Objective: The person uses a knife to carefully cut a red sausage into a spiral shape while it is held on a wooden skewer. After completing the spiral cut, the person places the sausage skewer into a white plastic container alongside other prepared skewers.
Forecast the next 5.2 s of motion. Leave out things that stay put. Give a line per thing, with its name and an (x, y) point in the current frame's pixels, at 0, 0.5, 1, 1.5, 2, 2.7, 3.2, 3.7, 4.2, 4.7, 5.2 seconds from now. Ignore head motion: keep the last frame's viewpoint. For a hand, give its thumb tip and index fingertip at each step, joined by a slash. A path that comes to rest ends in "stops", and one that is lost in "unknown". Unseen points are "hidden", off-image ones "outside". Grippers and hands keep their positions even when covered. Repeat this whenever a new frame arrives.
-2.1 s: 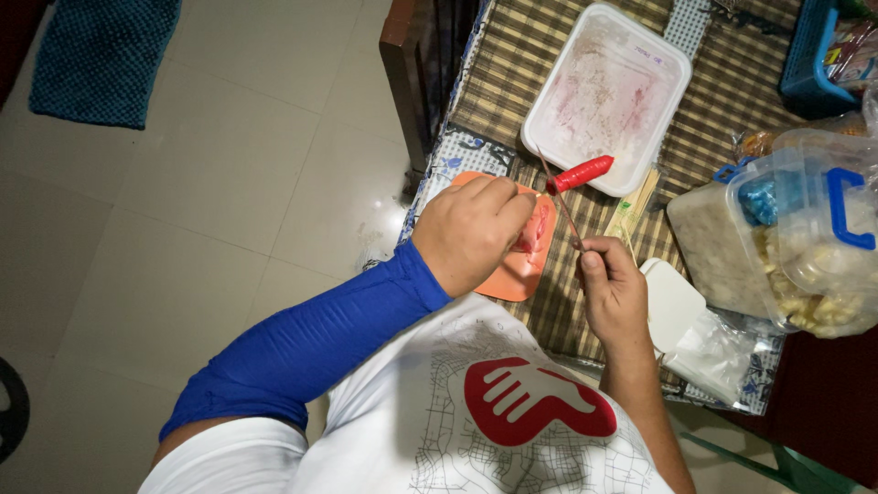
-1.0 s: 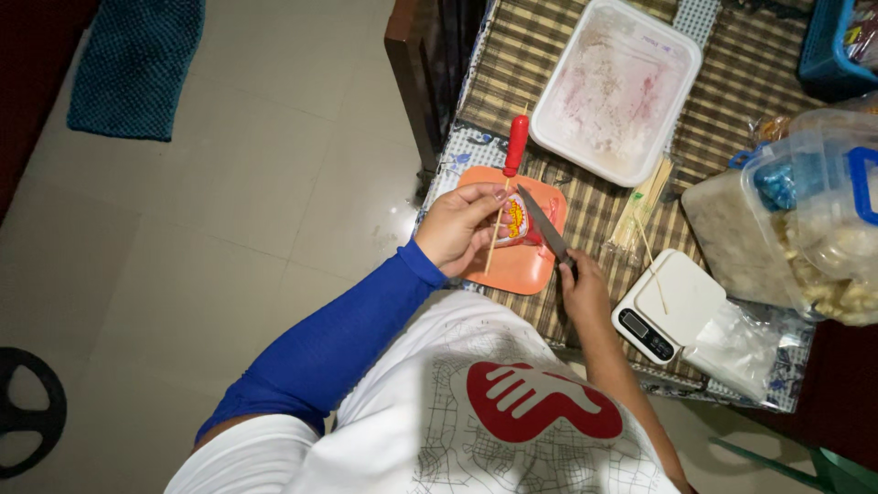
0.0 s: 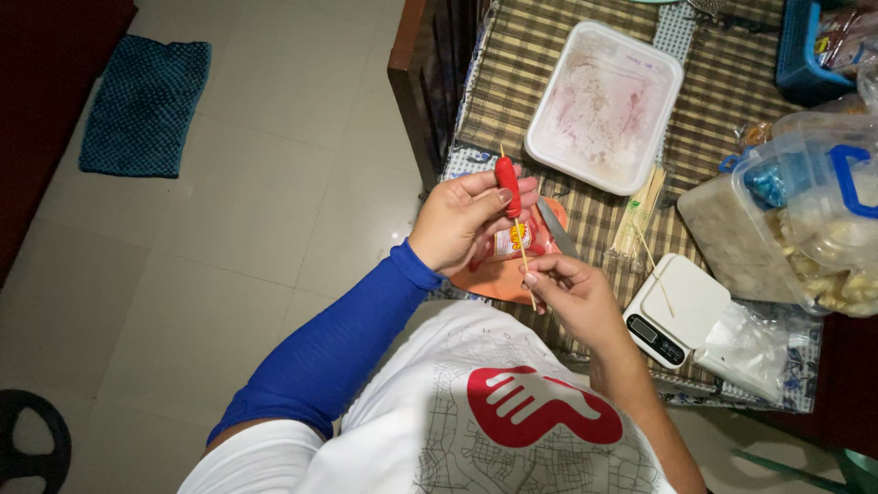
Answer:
spiral-cut red sausage on skewer: (509, 189) (518, 189) (504, 200) (508, 202) (513, 205) (523, 197) stops
left hand: (502, 192)/(520, 175) (504, 208)/(519, 179) (489, 182)/(504, 166) (501, 198)/(513, 186) (509, 213)/(517, 203) (518, 238)/(525, 209) (519, 248)/(526, 216) (521, 246)/(529, 217) (515, 234)/(528, 222) (509, 228)/(526, 222) (521, 248)/(531, 235)

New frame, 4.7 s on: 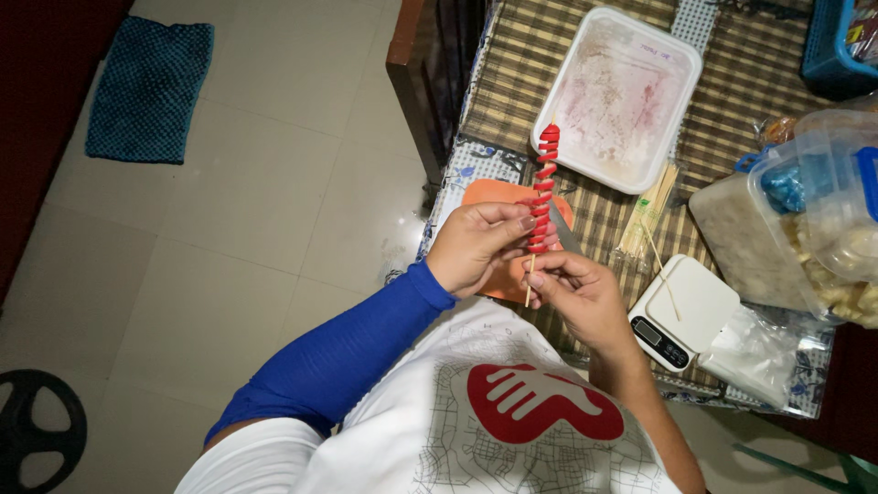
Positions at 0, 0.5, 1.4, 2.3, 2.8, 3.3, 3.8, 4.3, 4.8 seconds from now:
spiral-cut red sausage on skewer: (543, 192) (542, 189) (546, 209) (692, 145) (774, 67) (615, 94) (596, 118) hidden hidden
translucent container lid: (617, 99) (617, 99) (617, 99) (639, 89) (615, 58) (596, 43) (603, 29) (646, 39) (672, 60)
left hand: (520, 220)/(537, 213) (531, 240)/(543, 227) (531, 159)/(542, 153) (553, 131)/(536, 138) (532, 133)/(529, 143) (531, 139)/(528, 141) (527, 141)/(524, 141) (532, 130)/(523, 114) (540, 136)/(525, 114)
right hand: (538, 278)/(530, 266) (541, 277)/(533, 266) (550, 290)/(542, 280) (658, 189)/(654, 188) (701, 142)/(700, 138) (618, 150)/(618, 153) (594, 141)/(601, 142) (651, 217)/(650, 215) (623, 243)/(626, 240)

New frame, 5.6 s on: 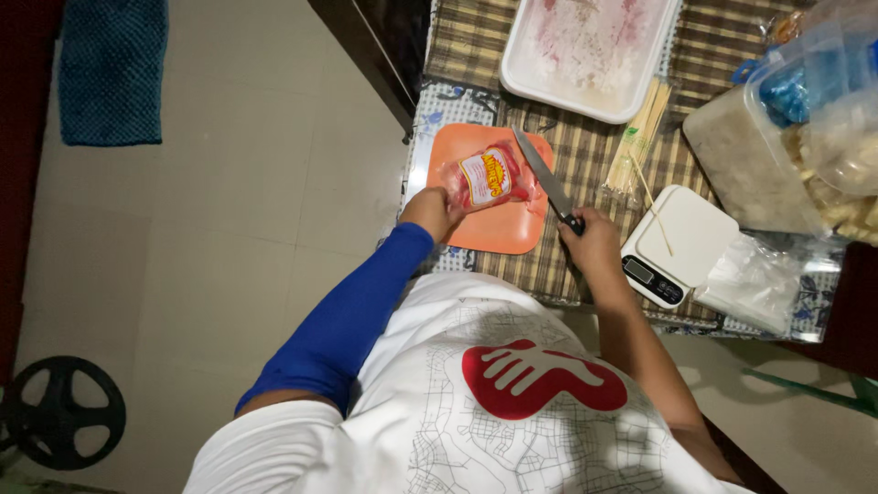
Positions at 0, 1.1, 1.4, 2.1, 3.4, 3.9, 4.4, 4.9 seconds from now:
black-handled kitchen knife: (551, 187) (583, 243) (584, 240) (583, 236) (570, 230) (674, 183) (645, 187) (593, 200)
sausage packet with yellow label: (486, 177) hidden hidden (509, 174) stops
red sausage: hidden (506, 142) (515, 147) (513, 147) (511, 141) (532, 185) (538, 187) (546, 187)
left hand: (460, 210)/(445, 207) (490, 144)/(499, 121) (502, 143)/(510, 128) (501, 146)/(507, 124) (511, 161)/(496, 122) (537, 194)/(515, 159) (545, 201)/(532, 171) (541, 200)/(547, 177)
right hand: (560, 225)/(576, 214) (587, 287)/(597, 280) (587, 286)/(597, 277) (585, 283)/(592, 274) (571, 281)/(576, 275) (582, 238)/(591, 216) (568, 195)/(578, 182) (558, 189)/(563, 181)

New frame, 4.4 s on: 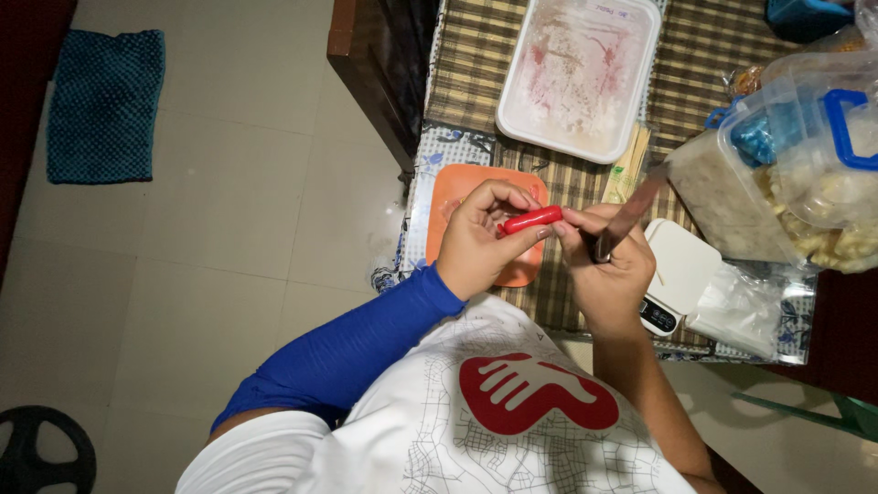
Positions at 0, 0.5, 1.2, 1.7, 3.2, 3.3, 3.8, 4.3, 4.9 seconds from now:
black-handled kitchen knife: (627, 220) (580, 232) (595, 202) (526, 226) (562, 223) stops
red sausage: (531, 220) (538, 220) (499, 186) (470, 182) (475, 207) (480, 205) (486, 214) (480, 217) (479, 218)
plastic bag of wooden skewers: (627, 167) (627, 167) (627, 167) (627, 167) (643, 178) (643, 180) (618, 193) (646, 174) (667, 174)
thin bent wooden skewer: (658, 272) (658, 272) (658, 272) (658, 272) hidden hidden (673, 188) hidden hidden
left hand: (538, 232)/(525, 206) (533, 232)/(538, 212) (489, 180)/(500, 171) (461, 176)/(472, 165) (465, 195)/(471, 189) (470, 196)/(476, 189) (478, 202)/(489, 196) (472, 204)/(482, 199) (470, 204)/(480, 199)
right hand: (559, 226)/(567, 214) (549, 222)/(553, 215) (553, 241)/(555, 238) (538, 259)/(553, 248) (638, 213)/(627, 211) (640, 219)/(631, 218) (609, 223)/(614, 229) (637, 192)/(640, 191) (680, 174)/(677, 173)

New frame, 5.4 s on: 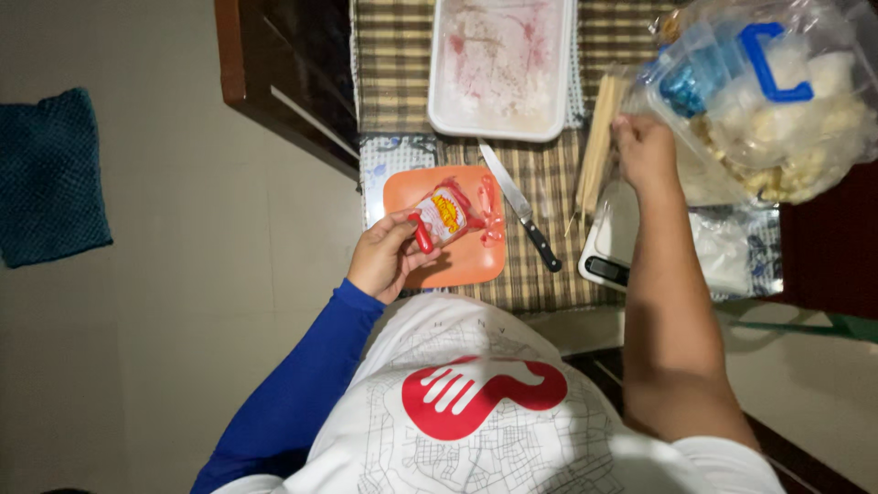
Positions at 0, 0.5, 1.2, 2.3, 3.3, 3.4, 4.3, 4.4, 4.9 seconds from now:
red sausage: (421, 232) (418, 235) (422, 221) (416, 197) (418, 202) (418, 203) (428, 208) stops
plastic bag of wooden skewers: (601, 143) (574, 165) stops
left hand: (408, 222)/(417, 213) (405, 224)/(417, 215) (409, 214)/(415, 195) (399, 194)/(407, 170) (408, 202)/(406, 172) (410, 203)/(407, 173) (419, 209)/(418, 181) stops
right hand: (623, 112)/(624, 114) (602, 167)/(609, 172) (576, 303)/(585, 300) (559, 389)/(526, 363) (553, 381)/(526, 356) (551, 379)/(524, 354) (541, 360)/(516, 339) (539, 359)/(512, 339) (532, 356)/(506, 334)

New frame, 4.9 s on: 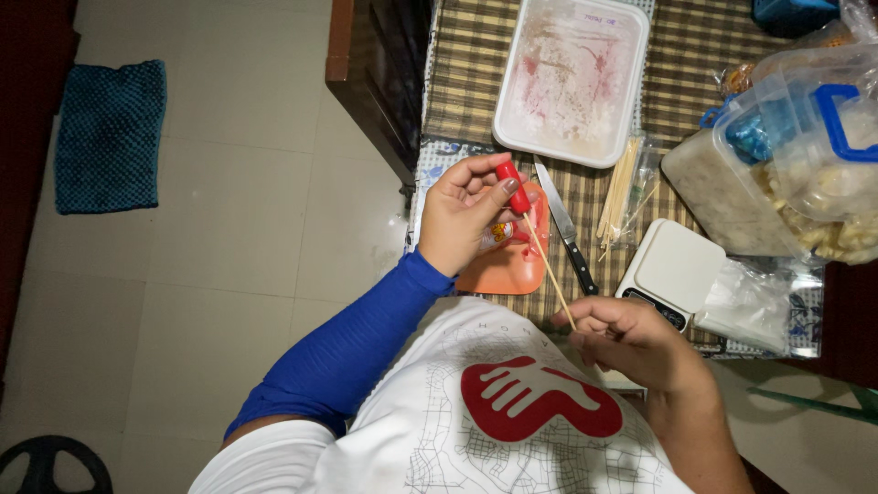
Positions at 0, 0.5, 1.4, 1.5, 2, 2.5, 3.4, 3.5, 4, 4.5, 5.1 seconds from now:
black-handled kitchen knife: (565, 226) (565, 226) (565, 226) (565, 226) (565, 226) (565, 226) (572, 229) (569, 234) (570, 217) (557, 235) (564, 249)
red sausage: (513, 187) (499, 197) (507, 208) (505, 203) (505, 191) (513, 179) (499, 193) (500, 195) (510, 209) (524, 219) (529, 226)
wooden skewer: (549, 269) (527, 268) (516, 266) (512, 263) (509, 265) (481, 256) (465, 236) (466, 235) (474, 229) (485, 237) (488, 242)
left hand: (506, 186)/(509, 160) (482, 181)/(498, 172) (497, 203)/(516, 201) (507, 219)/(523, 213) (509, 211)/(522, 205) (502, 202)/(517, 192) (482, 210)/(498, 193) (482, 215)/(498, 193) (493, 231)/(512, 202) (498, 236)/(516, 212) (502, 240)/(518, 225)
right hand: (580, 348)/(557, 324) (541, 326)/(530, 317) (518, 319)/(509, 307) (516, 317)/(508, 304) (508, 326)/(500, 314) (537, 286)/(532, 270) (580, 277)/(589, 257) (583, 284)/(590, 265) (595, 288)/(594, 263) (590, 296)/(590, 274) (595, 304)/(597, 282)

